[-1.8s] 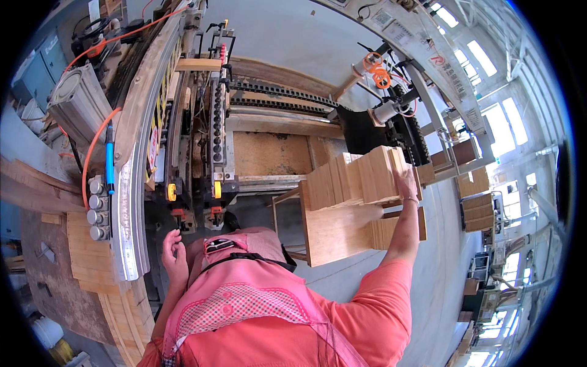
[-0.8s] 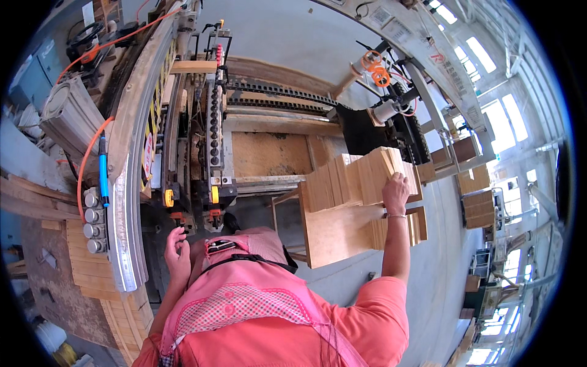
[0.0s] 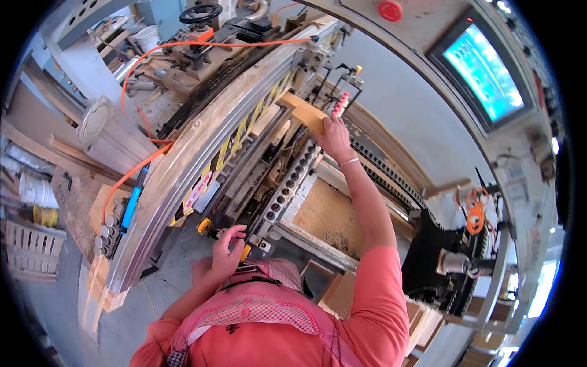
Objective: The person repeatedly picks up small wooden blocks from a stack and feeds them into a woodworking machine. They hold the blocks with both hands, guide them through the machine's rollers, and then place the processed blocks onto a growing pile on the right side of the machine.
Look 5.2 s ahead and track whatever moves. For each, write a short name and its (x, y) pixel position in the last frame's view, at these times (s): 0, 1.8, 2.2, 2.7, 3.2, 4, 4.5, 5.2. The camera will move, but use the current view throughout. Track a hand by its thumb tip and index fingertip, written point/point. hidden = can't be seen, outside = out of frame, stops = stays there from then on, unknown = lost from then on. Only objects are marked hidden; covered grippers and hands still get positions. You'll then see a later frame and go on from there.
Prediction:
small wooden block: (293, 102) (260, 221) (263, 218) (263, 218) (263, 216) (263, 224) (248, 229) (254, 231)
small wooden block: (311, 117) (297, 108) (297, 108) (294, 106) (294, 105) (296, 104) (299, 105) (304, 107)
left hand: (241, 242)/(242, 228) (261, 224)/(263, 221) (260, 225)/(261, 219) (258, 225)/(260, 220) (260, 225)/(263, 220) (265, 231)/(263, 221) (253, 233)/(250, 228) (268, 239)/(264, 231)
right hand: (315, 134)/(325, 125) (301, 119)/(308, 113) (302, 120)/(313, 113) (299, 117)/(309, 113) (296, 117)/(307, 111) (298, 113)/(308, 109) (300, 114)/(309, 107) (304, 116)/(311, 107)

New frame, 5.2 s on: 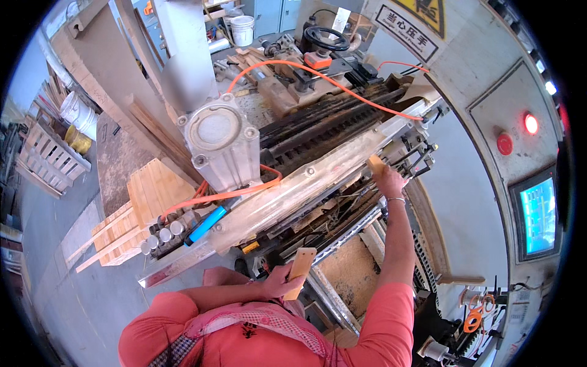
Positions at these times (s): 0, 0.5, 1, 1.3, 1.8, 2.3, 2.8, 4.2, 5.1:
small wooden block: (299, 272) (298, 270) (295, 270) (295, 270) (296, 270) (295, 270) (297, 270) (243, 283) (152, 195)
small wooden block: (378, 167) (377, 165) (376, 166) (376, 165) (375, 164) (372, 166) (372, 166) (373, 168) (379, 187)
left hand: (303, 280)/(301, 271) (300, 274)/(297, 268) (294, 274)/(293, 269) (293, 275)/(292, 269) (294, 274)/(293, 270) (293, 274)/(293, 268) (294, 275)/(294, 271) (251, 284)/(249, 275) (143, 191)/(146, 189)
right hand: (375, 176)/(384, 170) (372, 174)/(381, 170) (371, 174)/(380, 170) (371, 173)/(380, 169) (370, 173)/(380, 169) (367, 177)/(376, 174) (367, 178)/(375, 174) (370, 175)/(379, 168) (330, 275)/(336, 269)

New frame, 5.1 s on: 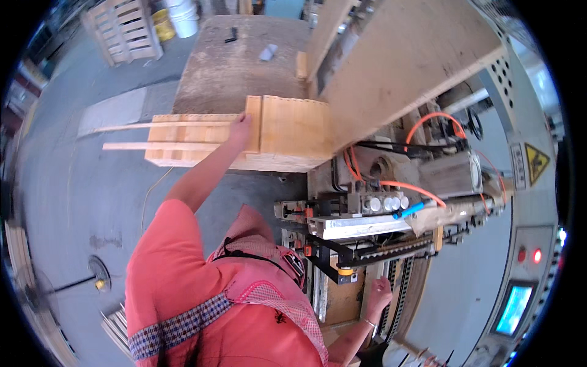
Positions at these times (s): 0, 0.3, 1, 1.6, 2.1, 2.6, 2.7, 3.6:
small wooden block: (253, 124) (240, 124) (257, 132) (257, 132) hidden hidden hidden hidden
small wooden block: (438, 238) (438, 238) (438, 238) (438, 238) (438, 238) (428, 243) (425, 244) (402, 253)
small wooden block: hidden hidden outside outside (425, 295) (438, 216) (436, 214) (433, 235)
left hand: (242, 115)/(243, 114) (240, 116)/(242, 114) (266, 181)/(271, 166) (296, 230)/(310, 223) (324, 250)/(334, 245) (341, 257)/(346, 250) (342, 257)/(346, 250) (389, 259)/(393, 249)
right hand: (375, 277)/(381, 274) (359, 286)/(366, 284) (370, 346)/(374, 349) outside (412, 302)/(419, 302) (430, 224)/(435, 225) (428, 224)/(433, 223) (419, 254)/(425, 248)

